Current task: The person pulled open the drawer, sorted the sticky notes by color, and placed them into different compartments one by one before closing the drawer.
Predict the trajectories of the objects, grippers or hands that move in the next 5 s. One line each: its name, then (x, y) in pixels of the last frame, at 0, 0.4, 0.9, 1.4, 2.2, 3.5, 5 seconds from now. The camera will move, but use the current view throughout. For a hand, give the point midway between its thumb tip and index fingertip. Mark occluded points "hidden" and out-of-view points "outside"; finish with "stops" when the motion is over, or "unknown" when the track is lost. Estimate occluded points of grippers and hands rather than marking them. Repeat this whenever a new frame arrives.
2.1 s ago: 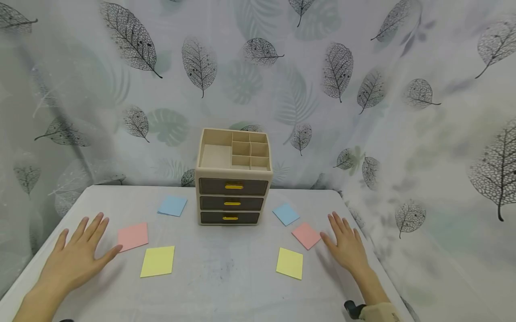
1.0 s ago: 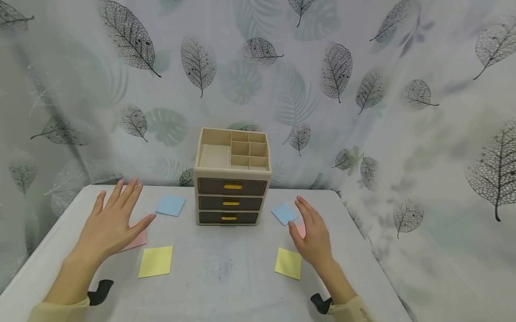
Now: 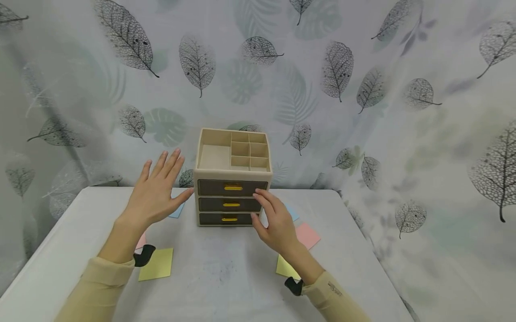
translucent gray drawer with gold handle: (232, 188) (232, 188) (232, 188) (232, 188) (231, 188) (231, 192) (230, 204)
right hand: (255, 203) (244, 200) (237, 194) (233, 191) (231, 189) (231, 194) (231, 210)

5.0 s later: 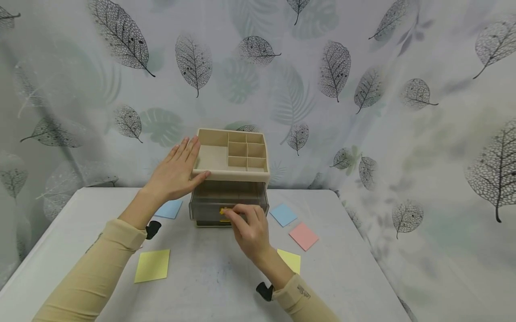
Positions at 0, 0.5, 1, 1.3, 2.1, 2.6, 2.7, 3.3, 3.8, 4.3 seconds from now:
translucent gray drawer with gold handle: (227, 205) (227, 209) (227, 214) stops
right hand: (228, 211) (228, 217) (227, 225) (227, 229) (227, 234) (252, 232) (259, 229) (280, 220) (284, 232) (286, 250)

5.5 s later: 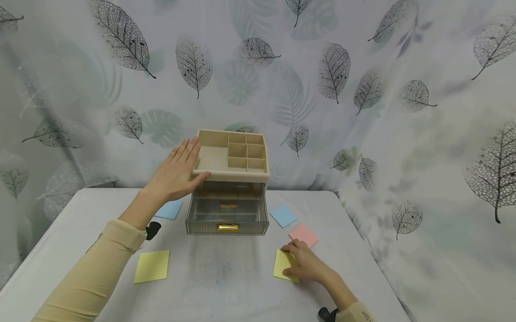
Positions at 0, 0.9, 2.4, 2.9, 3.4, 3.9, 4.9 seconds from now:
yellow sticky note pad: (285, 265) (287, 268) (293, 231) (291, 216) (291, 206) (284, 196) (259, 190)
right hand: (284, 262) (288, 254) (300, 219) (302, 205) (302, 193) (295, 185) (278, 181)

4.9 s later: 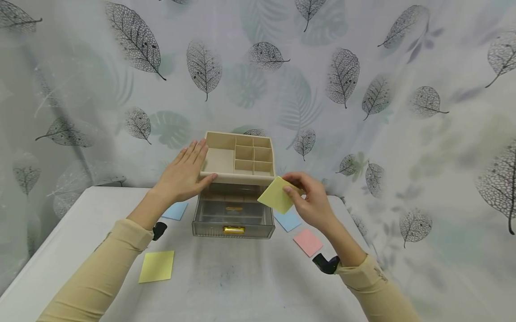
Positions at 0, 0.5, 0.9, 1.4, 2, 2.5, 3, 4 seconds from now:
yellow sticky note pad: (277, 195) (267, 194) (254, 196) (239, 201) (220, 209) (215, 212) stops
right hand: (285, 184) (273, 183) (261, 185) (243, 190) (221, 200) (214, 206) stops

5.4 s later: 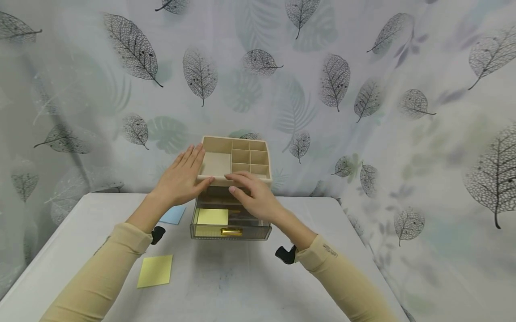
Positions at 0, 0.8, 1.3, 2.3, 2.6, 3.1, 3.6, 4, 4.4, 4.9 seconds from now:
right hand: (229, 182) (264, 158) stops

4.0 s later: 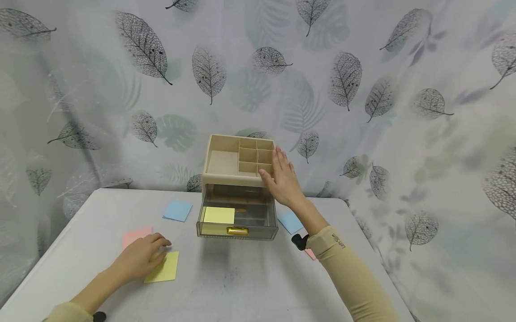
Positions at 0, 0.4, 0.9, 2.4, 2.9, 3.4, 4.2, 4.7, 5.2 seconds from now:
yellow sticky note pad: (163, 267) (164, 267) (164, 267) (164, 265) (164, 259) (164, 239) (170, 201) (184, 191) (211, 190)
left hand: (170, 251) (170, 260) (170, 263) (172, 253) (171, 246) (165, 224) (168, 190) (183, 180) (212, 180)

